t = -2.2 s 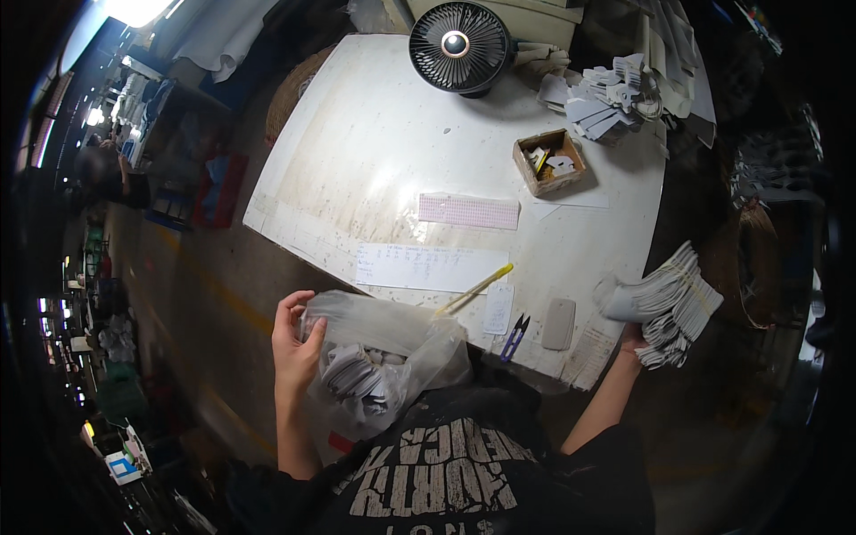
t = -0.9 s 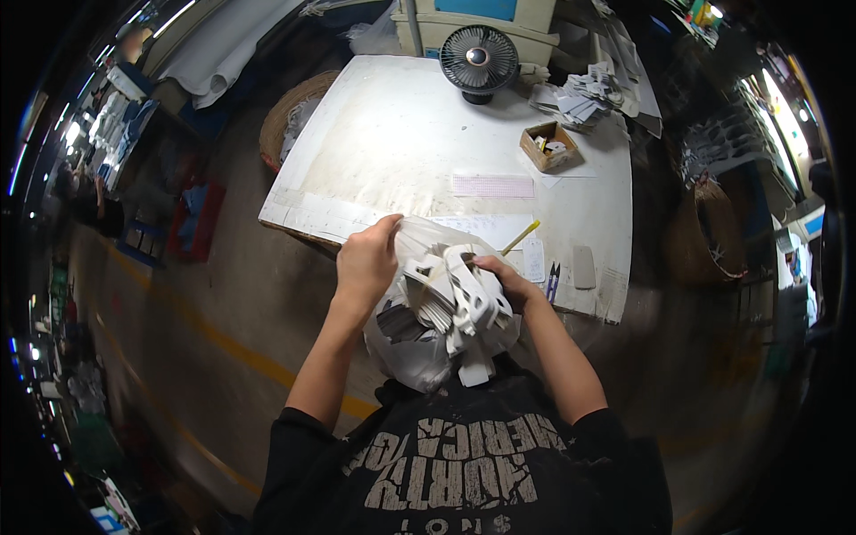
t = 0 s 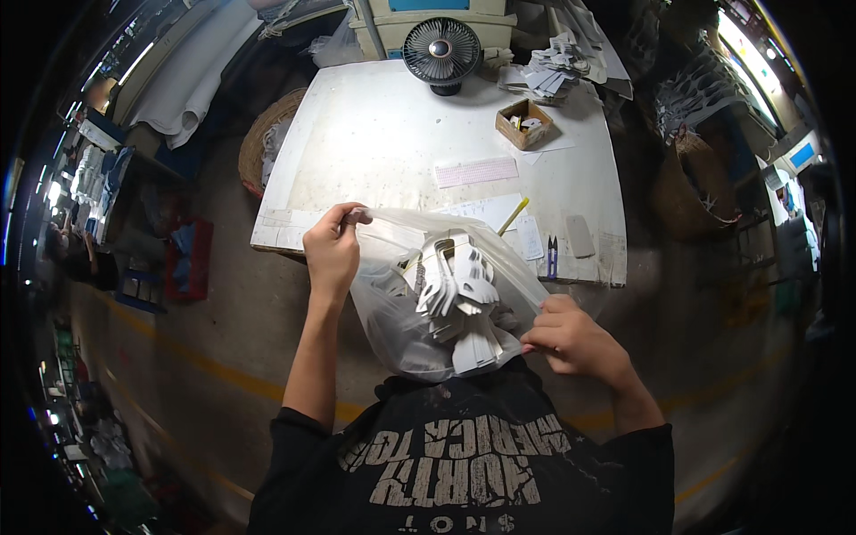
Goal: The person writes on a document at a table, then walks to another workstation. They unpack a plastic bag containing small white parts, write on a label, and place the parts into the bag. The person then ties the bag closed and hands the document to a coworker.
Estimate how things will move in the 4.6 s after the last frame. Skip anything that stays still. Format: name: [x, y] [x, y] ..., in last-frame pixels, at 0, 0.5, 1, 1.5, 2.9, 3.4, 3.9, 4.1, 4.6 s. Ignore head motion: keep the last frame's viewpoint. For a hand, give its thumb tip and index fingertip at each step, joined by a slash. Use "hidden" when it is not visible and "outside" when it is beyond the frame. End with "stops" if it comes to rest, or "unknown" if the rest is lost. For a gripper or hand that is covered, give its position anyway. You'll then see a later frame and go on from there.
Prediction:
translucent plastic bag: [441, 297] [389, 303] [424, 304] [443, 306] [438, 312] [440, 316] [443, 306] [446, 307] [451, 292]
banded bundle of white cut parts: [455, 294] [378, 303] [448, 286] [461, 286] [455, 301] [456, 303] [461, 287] [467, 280] [479, 260]
large banded bundle of gray-white cut parts: [542, 82] [542, 82] [542, 82] [542, 82] [542, 82] [543, 76] [554, 79] [557, 67] [476, 125]
left hand: [355, 215]/[360, 211] [289, 232]/[292, 227] [407, 347]/[407, 341] [377, 350]/[372, 356] [379, 330]/[343, 319] [380, 363]/[376, 354] [390, 352]/[390, 342] [394, 355]/[394, 344] [431, 297]/[385, 267]
right hand: [528, 346]/[529, 344] [472, 372]/[479, 366] [494, 353]/[505, 352] [547, 169]/[538, 150] [588, 123]/[596, 122] [563, 82]/[558, 89] [587, 97]/[577, 99] [597, 90]/[587, 85] [554, 134]/[522, 125]

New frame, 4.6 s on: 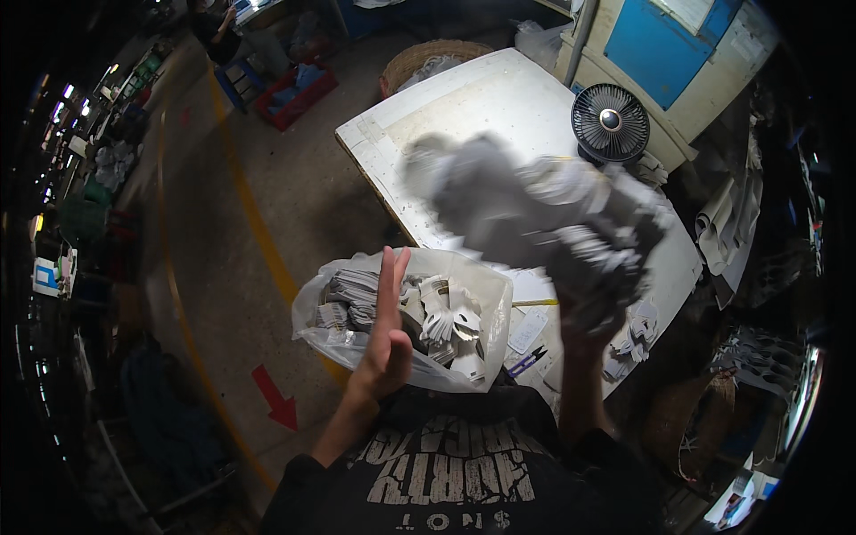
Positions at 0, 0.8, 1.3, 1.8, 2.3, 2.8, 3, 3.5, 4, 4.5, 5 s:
translucent plastic bag: [404, 321] [358, 324] [360, 329] [383, 332] [421, 340] [403, 331] [396, 329] [380, 312] [402, 308] [405, 310] [396, 348]
large banded bundle of gray-white cut parts: [555, 221] [432, 318] [432, 307] [413, 328] [406, 333] [404, 331] [403, 330] [390, 320] [404, 316] [405, 316] [418, 372]
small banded bundle of white cut parts: [633, 338] [633, 338] [633, 338] [633, 338] [633, 338] [633, 338] [633, 338] [633, 338] [638, 326] [662, 320] [364, 311]
left hand: [379, 312]/[384, 254] [377, 271]/[389, 270] [349, 406]/[362, 400] [337, 408]/[356, 400] [352, 311]/[358, 295] [331, 318]/[323, 335] [302, 295]/[303, 320] [271, 246]/[270, 277] [295, 263]/[285, 292] [307, 329]/[307, 307] [297, 334]/[308, 275]
right hand: [618, 286]/[603, 252] [512, 328]/[473, 304] [491, 324]/[468, 291] [471, 381]/[467, 341] [473, 275]/[482, 267] [466, 339]/[484, 345] [471, 331]/[472, 347] [469, 340]/[461, 353] [627, 322]/[658, 317] [659, 342]/[674, 329] [431, 342]/[400, 299]

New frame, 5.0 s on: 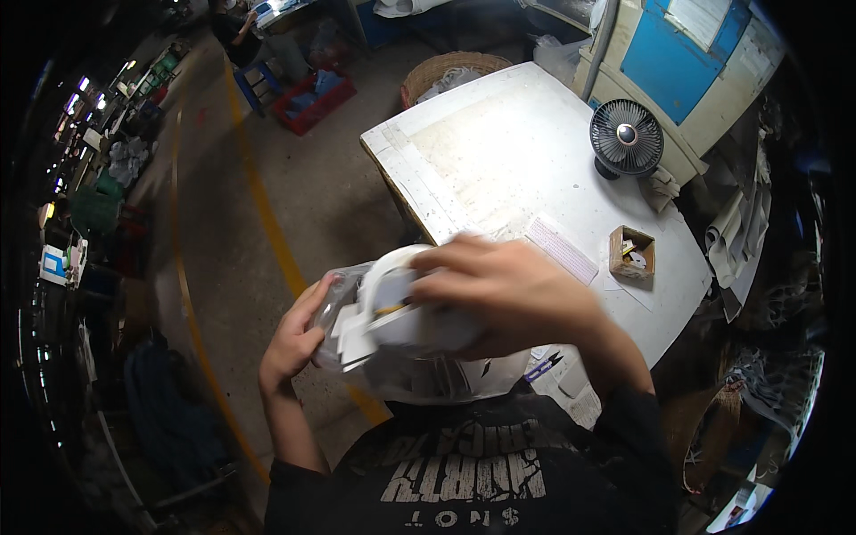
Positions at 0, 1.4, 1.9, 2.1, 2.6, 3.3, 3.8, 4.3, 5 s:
translucent plastic bag: [421, 350] [438, 327] [460, 314] [461, 318] [454, 311] [440, 308] [441, 314] [437, 320] [445, 323]
large banded bundle of gray-white cut parts: [441, 374] [459, 337] [462, 323] [460, 322] [423, 295] [421, 297] [436, 308] [424, 312] [425, 312]
small banded bundle of white cut parts: [399, 310] [397, 297] [433, 262] [433, 265] [414, 249] hidden hidden hidden hidden
left hand: [322, 333]/[336, 275] [425, 220]/[438, 216] [466, 218]/[458, 222] [477, 224]/[473, 225] [472, 230]/[473, 229] [469, 231]/[478, 227] [467, 229]/[481, 222] [463, 229]/[482, 221] [452, 223]/[480, 212]
right hand: [461, 342]/[435, 298] [377, 401]/[385, 401] [399, 378]/[408, 392] [405, 366]/[409, 388] [352, 348]/[357, 363] [472, 282]/[489, 281] [501, 334]/[521, 329] [484, 348]/[514, 360] [452, 386]/[453, 412]

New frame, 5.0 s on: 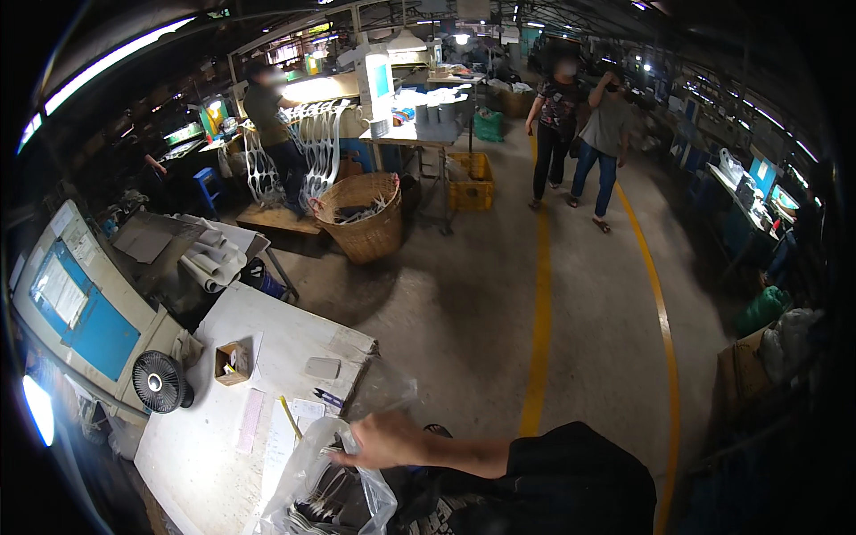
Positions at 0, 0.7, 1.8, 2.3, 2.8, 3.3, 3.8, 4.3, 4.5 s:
translucent plastic bag: [328, 484] [325, 502] [320, 504] [327, 501] [329, 509] [318, 504] [313, 503] [317, 515] [314, 507]
large banded bundle of gray-white cut parts: [329, 502] [327, 489] [307, 489] [312, 485] [296, 493] [292, 496] [289, 490] [306, 497] [306, 488]
small banded bundle of white cut parts: hidden outside outside [295, 529] [291, 530] [290, 531] [288, 531] outside outside
gray label tag: [322, 366] [322, 366] [332, 359] [264, 384] [326, 516] [318, 527] outside outside [326, 527]
left hand: [267, 507]/[248, 489] outside/[257, 529] outside outside outside outside outside outside [389, 530]/[362, 526]
right hand: [348, 457]/[372, 444] [375, 474]/[383, 468] [330, 393]/[325, 383] [284, 388]/[276, 386] [322, 493]/[310, 497] [315, 501]/[302, 508] [324, 526]/[300, 530] [287, 448]/[271, 433] [262, 451]/[252, 443]

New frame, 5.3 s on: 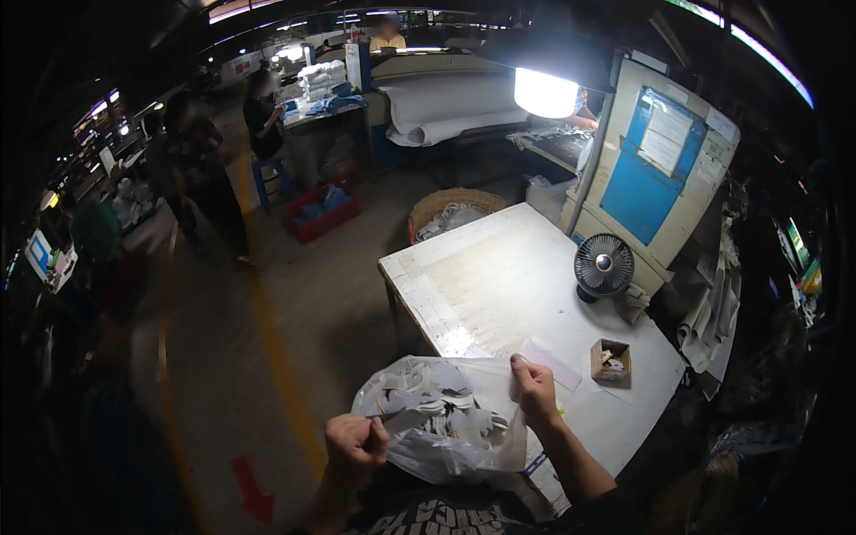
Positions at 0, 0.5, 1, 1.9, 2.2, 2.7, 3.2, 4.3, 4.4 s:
translucent plastic bag: [441, 417] [445, 416] [447, 424] [427, 422] [421, 426] [421, 423] stops
left hand: [377, 421]/[363, 442] [446, 415]/[434, 420] [416, 436]/[436, 434] [454, 461]/[449, 436] [452, 452]/[443, 424] [457, 445]/[449, 427] [467, 434]/[460, 432] [458, 429]/[462, 440] [457, 429]/[460, 442]
right hand: [511, 357]/[514, 388] [440, 431]/[455, 437] [459, 421]/[466, 418] [452, 441]/[468, 440] [457, 432]/[484, 431] [478, 408]/[466, 400] [474, 437]/[468, 396] [457, 449]/[458, 423] [457, 448]/[458, 424]

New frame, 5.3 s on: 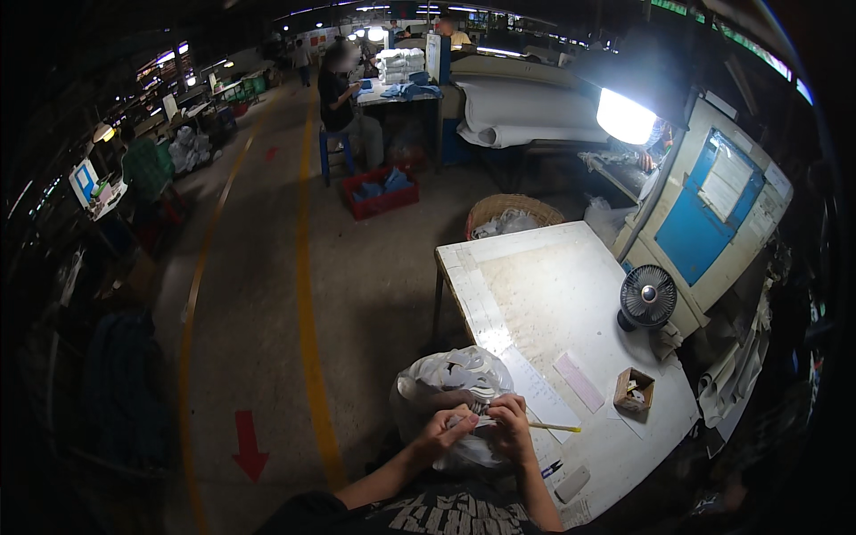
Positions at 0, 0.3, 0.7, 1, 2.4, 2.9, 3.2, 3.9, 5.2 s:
left hand: [475, 418]/[466, 434] [496, 435]/[479, 416] [490, 445]/[480, 406] [492, 442]/[483, 406] [492, 422]/[497, 423] [507, 431]/[515, 424] [501, 423]/[495, 422] [488, 415]/[494, 414] [504, 435]/[503, 388]
right hand: [483, 424]/[489, 413] [518, 413]/[513, 408] [480, 432]/[482, 424] [495, 410]/[490, 419] [512, 406]/[506, 407] [499, 411]/[499, 407] [499, 417]/[500, 411] [520, 415]/[516, 410] [503, 429]/[497, 416]

